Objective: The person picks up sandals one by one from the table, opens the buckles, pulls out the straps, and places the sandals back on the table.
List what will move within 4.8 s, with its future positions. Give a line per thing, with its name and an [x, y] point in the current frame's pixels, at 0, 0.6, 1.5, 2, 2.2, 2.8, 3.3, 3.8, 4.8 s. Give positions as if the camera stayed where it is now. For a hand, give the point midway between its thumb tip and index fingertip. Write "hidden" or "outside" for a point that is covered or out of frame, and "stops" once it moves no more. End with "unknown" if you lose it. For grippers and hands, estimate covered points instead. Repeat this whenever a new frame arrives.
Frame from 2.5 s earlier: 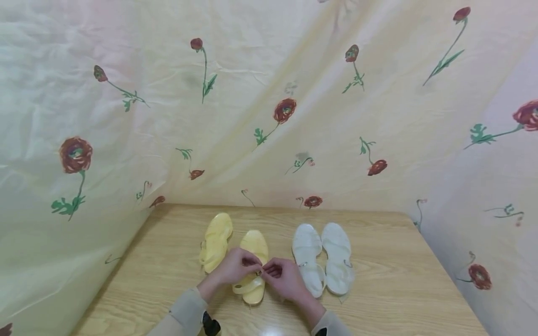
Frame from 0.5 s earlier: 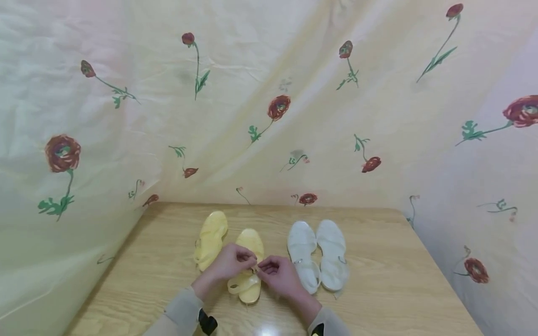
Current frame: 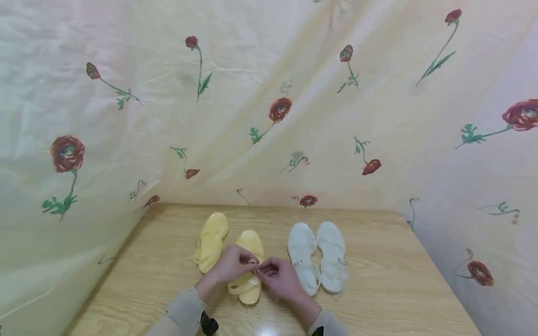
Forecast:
left hand: [267, 266] [266, 264] [265, 264] [266, 256] [269, 254] [259, 273] stops
right hand: [266, 272] [266, 272] [266, 273] [267, 267] [270, 256] [286, 260] [263, 269] stops

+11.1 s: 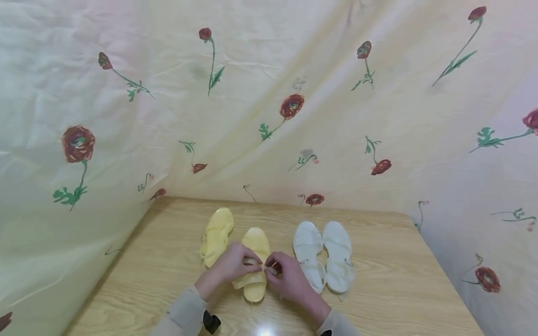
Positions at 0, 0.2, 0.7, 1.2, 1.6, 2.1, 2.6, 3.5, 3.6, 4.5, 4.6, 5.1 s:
yellow strappy sandal: [255, 264] [255, 264] [255, 264] [255, 265] [256, 264] [255, 265] [255, 264] [255, 265] [256, 265] [250, 249] stops
left hand: [271, 267] [268, 267] [271, 267] [268, 268] [271, 269] [267, 269] [263, 263] [257, 256] [258, 256] [254, 239] [257, 238] [288, 240]
right hand: [275, 269] [275, 270] [274, 269] [274, 270] [276, 272] [276, 273] [277, 272] [276, 260] [276, 259] [270, 244] [274, 244] [308, 235]

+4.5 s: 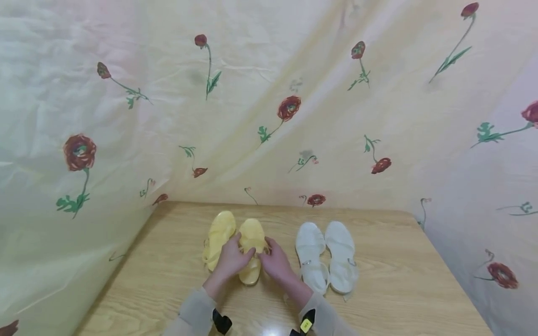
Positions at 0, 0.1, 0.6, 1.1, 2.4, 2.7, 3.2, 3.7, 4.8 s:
left hand: [256, 241] [259, 240] [290, 241] [308, 251] [316, 269] stops
right hand: [272, 245] [275, 245] [310, 236] [321, 245] [321, 264] [322, 263] [318, 264] stops

